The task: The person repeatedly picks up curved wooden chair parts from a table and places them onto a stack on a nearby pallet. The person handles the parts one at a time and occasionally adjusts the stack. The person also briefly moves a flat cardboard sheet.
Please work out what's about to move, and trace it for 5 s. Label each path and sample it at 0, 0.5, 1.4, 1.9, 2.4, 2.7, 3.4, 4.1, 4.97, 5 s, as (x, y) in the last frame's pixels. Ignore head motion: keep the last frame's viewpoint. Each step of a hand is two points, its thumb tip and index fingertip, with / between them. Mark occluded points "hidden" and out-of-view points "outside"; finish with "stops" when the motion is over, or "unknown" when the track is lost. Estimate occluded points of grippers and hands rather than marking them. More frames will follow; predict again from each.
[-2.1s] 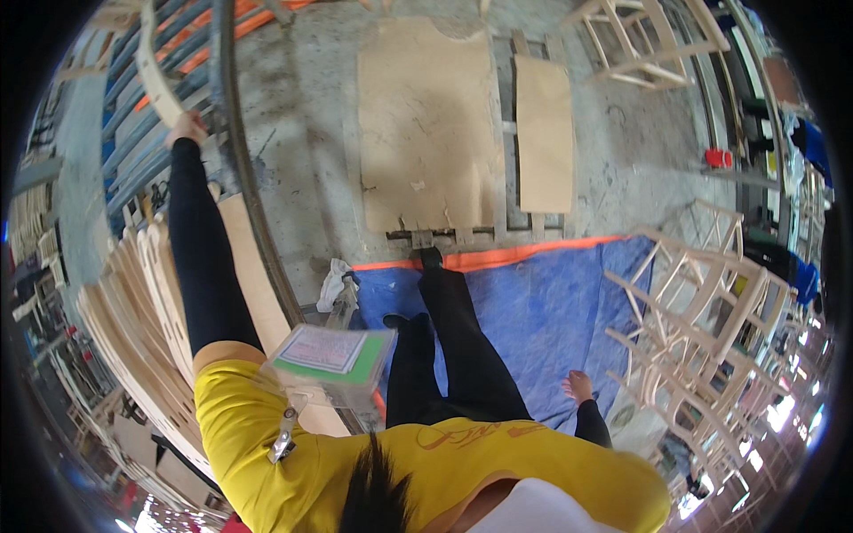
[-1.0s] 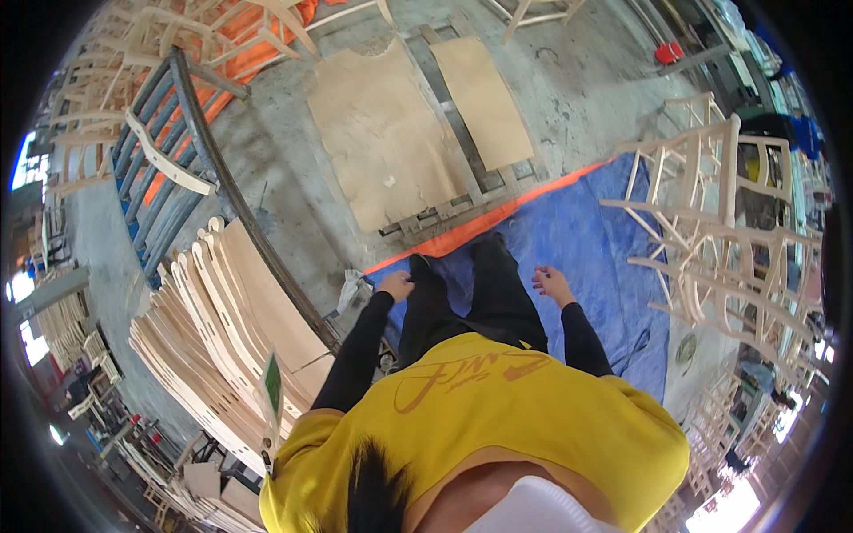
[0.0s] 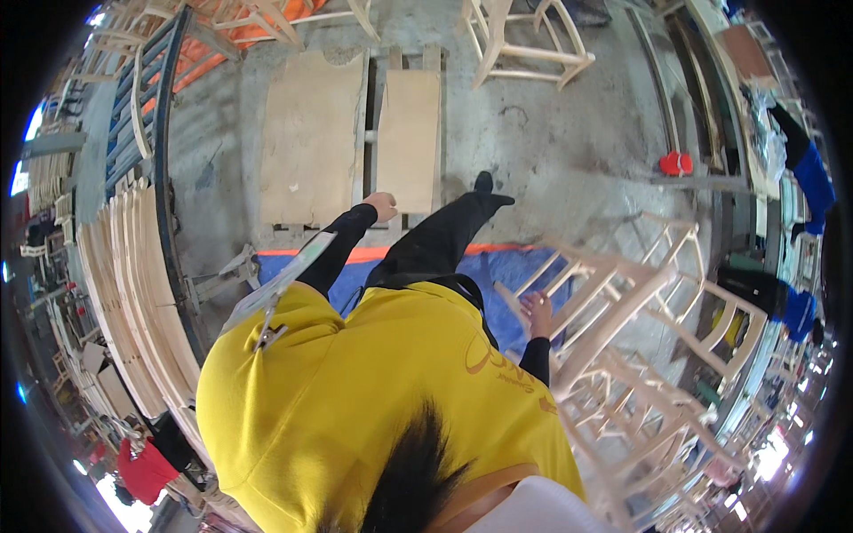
narrow cardboard sheet: (408, 140) (408, 140) (408, 140) (416, 162) (398, 160) (383, 164) (346, 135) (371, 187) (317, 425) (318, 430)
large worn cardboard sheet: (311, 137) (311, 137) (311, 137) (311, 137) (311, 137) (311, 137) (311, 137) (326, 194) (266, 352) (259, 360)
slatted wooden pallet: (360, 147) (360, 147) (360, 147) (360, 147) (360, 147) (360, 147) (360, 147) (433, 124) (311, 200) (308, 210)
left hand: (393, 211)/(392, 205) (436, 157)/(430, 155) (449, 174)/(453, 176) (435, 200)/(444, 202) (412, 191)/(420, 193) (394, 185)/(394, 187) (342, 205)/(342, 204) (373, 219)/(375, 220) (394, 432)/(393, 431) (394, 436)/(393, 435)
right hand: (534, 292)/(538, 289) (562, 133)/(560, 134) (480, 100)/(473, 100) (465, 112)/(459, 112) (461, 117)/(456, 117) (462, 120)/(458, 119) (442, 125)/(436, 124) (422, 173)/(417, 164) (271, 177)/(290, 155) (262, 184)/(284, 163)

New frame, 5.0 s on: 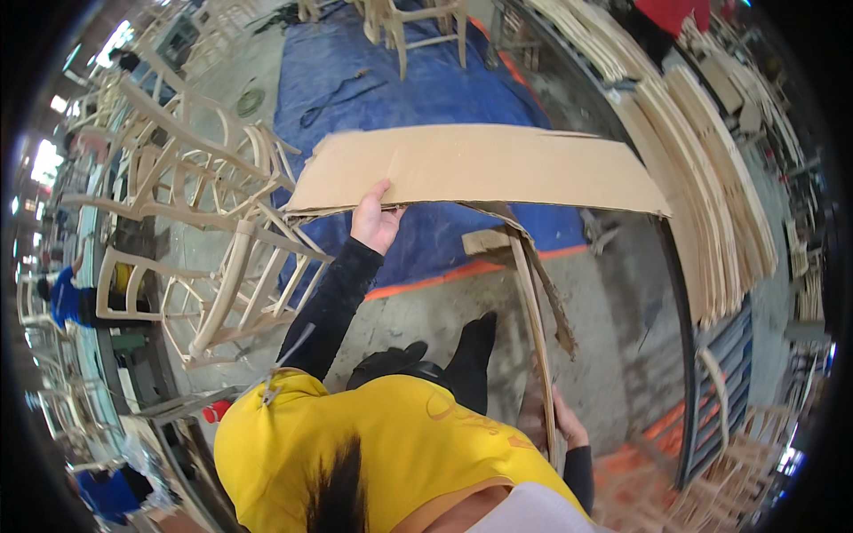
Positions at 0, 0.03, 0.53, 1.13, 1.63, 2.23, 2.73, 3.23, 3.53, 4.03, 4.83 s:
narrow cardboard sheet: (473, 165) (472, 158) (384, 102) (280, 55) (251, 26) (217, 25) (191, 46) (173, 61) (191, 58) (230, 19) outside
large worn cardboard sheet: (533, 260) (544, 247) (468, 146) (317, 82) (254, 46) (218, 38) (198, 52) (169, 53) (199, 44) (231, 6) outside
slatted wooden pallet: (530, 340) (533, 329) (579, 299) (511, 141) (404, 49) (317, 8) (272, 6) (247, 7) (243, 6) outside outside
left hand: (384, 184)/(387, 178) (384, 177)/(387, 171) (321, 153)/(323, 150) (258, 84)/(259, 87) (246, 41)/(247, 43) (210, 39)/(211, 42) (179, 58)/(180, 61) (168, 64)/(166, 67) (186, 58)/(184, 62) (220, 23)/(218, 26) outside/(220, 1)
right hand: (554, 387)/(541, 402) (562, 381)/(545, 396) (612, 320)/(602, 349) (543, 145)/(544, 167) (419, 32)/(421, 45) outside outside outside outside/(241, 0) outside outside

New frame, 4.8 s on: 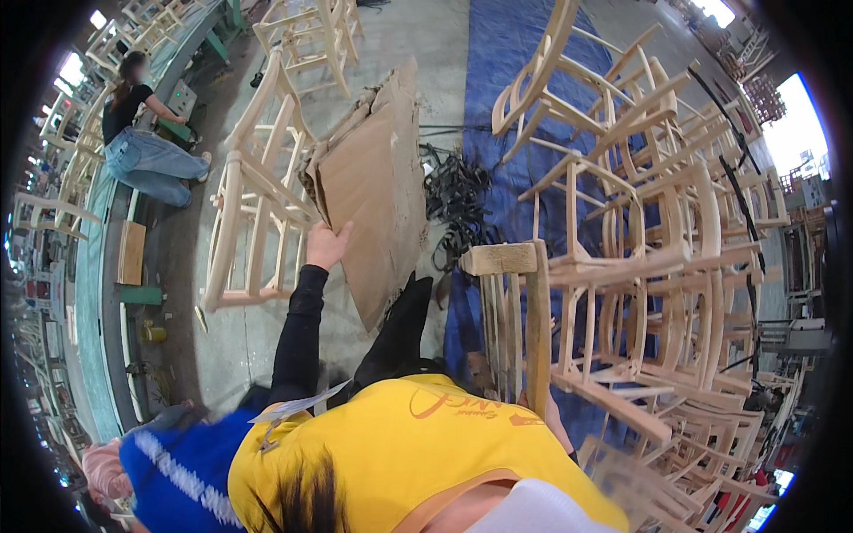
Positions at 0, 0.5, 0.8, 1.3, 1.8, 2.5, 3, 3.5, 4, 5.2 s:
narrow cardboard sheet: (357, 200) (333, 106) (340, 63) outside outside outside outside outside outside (631, 15)
large worn cardboard sheet: (403, 173) (365, 84) (371, 49) outside outside outside outside outside outside (621, 15)
slatted wooden pallet: (507, 333) (494, 152) (479, 81) (468, 9) outside outside outside outside (643, 5) (645, 28)
left hand: (349, 224)/(342, 224) (324, 105)/(315, 109) (330, 60)/(318, 65) outside outside outside outside outside outside (632, 8)/(629, 8)
right hand: (540, 378)/(523, 401) (530, 176)/(521, 199) (504, 78)/(498, 89) (484, 6)/(476, 12) outside outside outside outside (650, 4)/(650, 5) (638, 29)/(640, 35)

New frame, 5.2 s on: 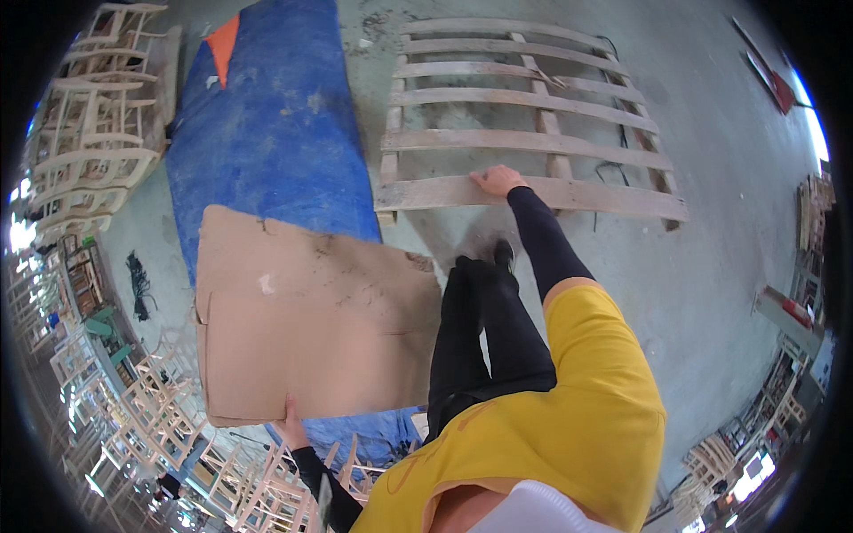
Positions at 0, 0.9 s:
narrow cardboard sheet: (313, 370) (412, 199)
large worn cardboard sheet: (320, 286) (464, 140)
slatted wooden pallet: (530, 113) (585, 206)
left hand: (288, 397)/(282, 395) (399, 212)/(381, 201)
right hand: (471, 173)/(486, 179) (604, 378)/(599, 375)

